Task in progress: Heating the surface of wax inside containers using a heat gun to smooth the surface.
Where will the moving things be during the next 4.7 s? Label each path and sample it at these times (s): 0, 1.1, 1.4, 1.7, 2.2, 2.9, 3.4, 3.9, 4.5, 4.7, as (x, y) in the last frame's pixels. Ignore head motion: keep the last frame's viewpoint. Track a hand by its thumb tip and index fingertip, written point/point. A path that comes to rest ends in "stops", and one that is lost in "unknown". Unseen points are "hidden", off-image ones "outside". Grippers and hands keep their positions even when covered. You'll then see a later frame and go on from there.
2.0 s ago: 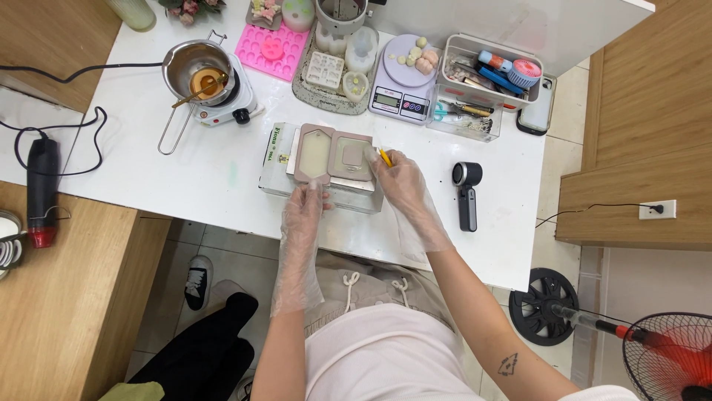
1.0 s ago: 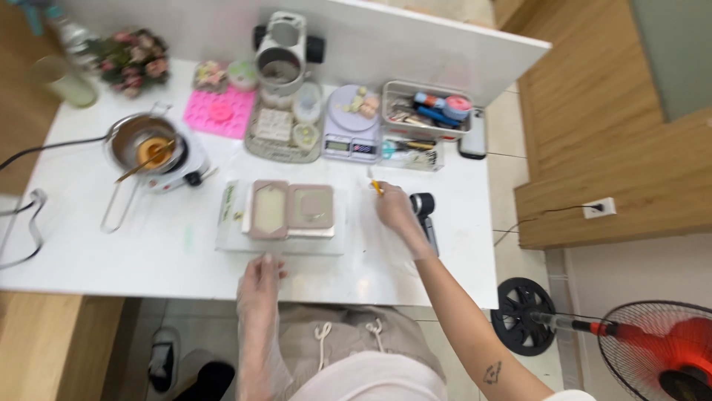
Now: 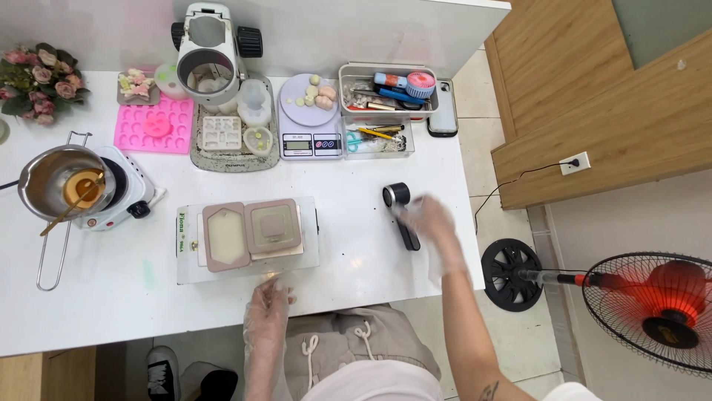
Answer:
black handheld blower fan: (400, 213) (407, 152) (351, 201) (348, 208) (363, 216) (367, 212) (358, 214) (347, 218) (355, 226) (354, 226)
left hand: (280, 287)/(281, 285) (273, 273)/(266, 257) (215, 259)/(220, 245) (204, 272)/(212, 260) (198, 198)/(197, 199) (200, 224)/(182, 224) (198, 229)/(191, 229) (196, 229)/(192, 229) (199, 227)/(193, 234) (197, 227)/(193, 236)
right hand: (394, 212)/(418, 204) (381, 176)/(397, 140) (339, 213)/(356, 193) (334, 228)/(351, 201) (344, 239)/(354, 208) (349, 231)/(359, 208) (338, 230)/(346, 210) (326, 234)/(335, 214) (335, 242)/(347, 221) (332, 243)/(344, 219)

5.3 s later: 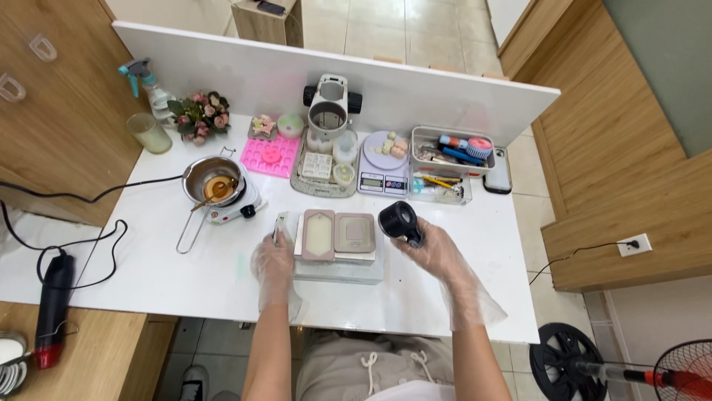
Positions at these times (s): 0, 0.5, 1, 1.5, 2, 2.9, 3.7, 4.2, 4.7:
black handheld blower fan: (411, 233) (407, 231) (407, 231) (409, 230) (408, 228) (408, 228) (415, 222) (550, 248) (424, 190)
right hand: (395, 243)/(401, 228) (393, 239)/(401, 223) (393, 238)/(399, 222) (395, 235)/(401, 221) (394, 237)/(401, 223) (394, 235)/(402, 225) (394, 235)/(400, 221) (546, 230)/(541, 238) (406, 190)/(411, 189)

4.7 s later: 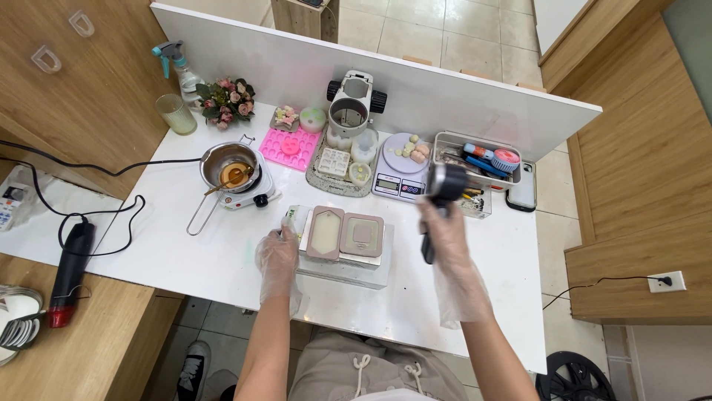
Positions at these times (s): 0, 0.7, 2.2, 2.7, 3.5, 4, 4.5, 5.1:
black handheld blower fan: (438, 205) (318, 240) outside hidden hidden (557, 243) (424, 246) (417, 229)
left hand: (284, 222)/(280, 236) (300, 236)/(287, 236) unknown
right hand: (419, 203)/(425, 202) (311, 263)/(306, 234) outside (573, 172)/(562, 163) unknown

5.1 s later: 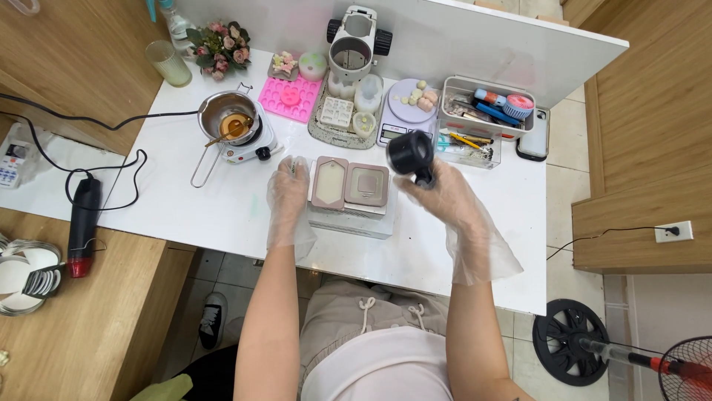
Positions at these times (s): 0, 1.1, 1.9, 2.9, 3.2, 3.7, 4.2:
black handheld blower fan: (422, 170) (443, 174) (506, 171) (488, 166) stops
left hand: (301, 161)/(288, 158) (305, 179)/(289, 176) (275, 166)/(257, 162) (41, 163)/(112, 84) (129, 143)/(195, 106) (120, 143)/(169, 149) (24, 218)/(80, 234)
right hand: (397, 185)/(406, 176) (416, 179)/(427, 172) (488, 155)/(493, 158) (462, 154)/(472, 152) stops

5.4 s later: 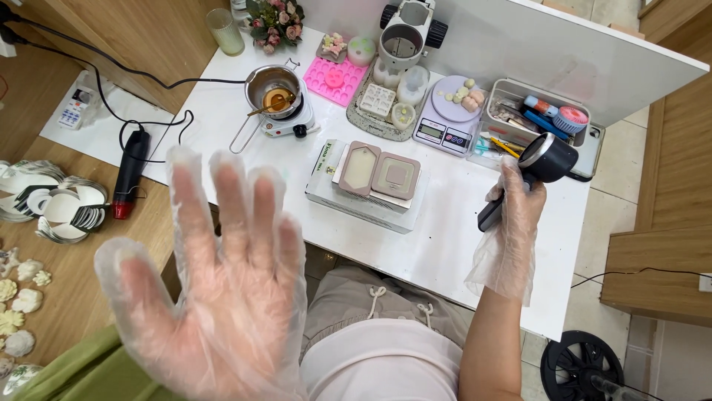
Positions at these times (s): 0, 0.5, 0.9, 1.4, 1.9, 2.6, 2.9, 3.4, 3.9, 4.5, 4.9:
black handheld blower fan: (526, 180) (526, 186) (531, 188) (529, 189) (455, 198) (442, 196) (459, 177) (447, 197) (445, 203) (443, 192) (437, 195)
left hand: (110, 265)/(188, 167) (265, 173)/(290, 149) (258, 179)/(283, 152) (179, 188)/(222, 138) (346, 149)/(335, 133) (332, 165)/(308, 155) (332, 165)/(307, 167) (328, 162)/(315, 177) (328, 170)/(317, 179) stops
right hand: (503, 166)/(514, 167) (505, 170)/(516, 172) (509, 173)/(519, 174) (507, 173)/(518, 175) (431, 198)/(443, 192) (419, 196)/(429, 192) (434, 177)/(444, 182) (427, 202)/(434, 203) (427, 206)/(433, 210) (424, 192)/(433, 193) (416, 202)/(427, 194)

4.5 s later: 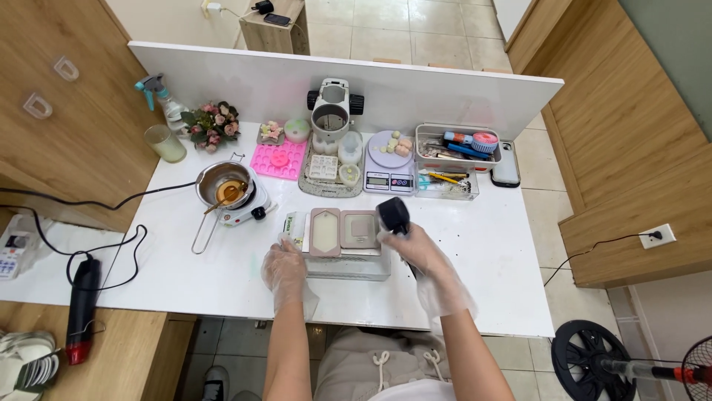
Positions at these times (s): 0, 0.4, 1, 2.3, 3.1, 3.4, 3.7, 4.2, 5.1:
black handheld blower fan: (400, 232) (396, 236) (393, 241) (408, 238) (404, 234) (387, 238) (407, 227) (401, 226) (391, 226)
right hand: (383, 238)/(392, 234) (379, 249)/(387, 237) (381, 253)/(388, 248) (397, 251)/(406, 242) (389, 245)/(396, 235) (375, 250)/(384, 239) (392, 242)/(407, 231) (383, 243)/(399, 232) (384, 251)/(389, 226)

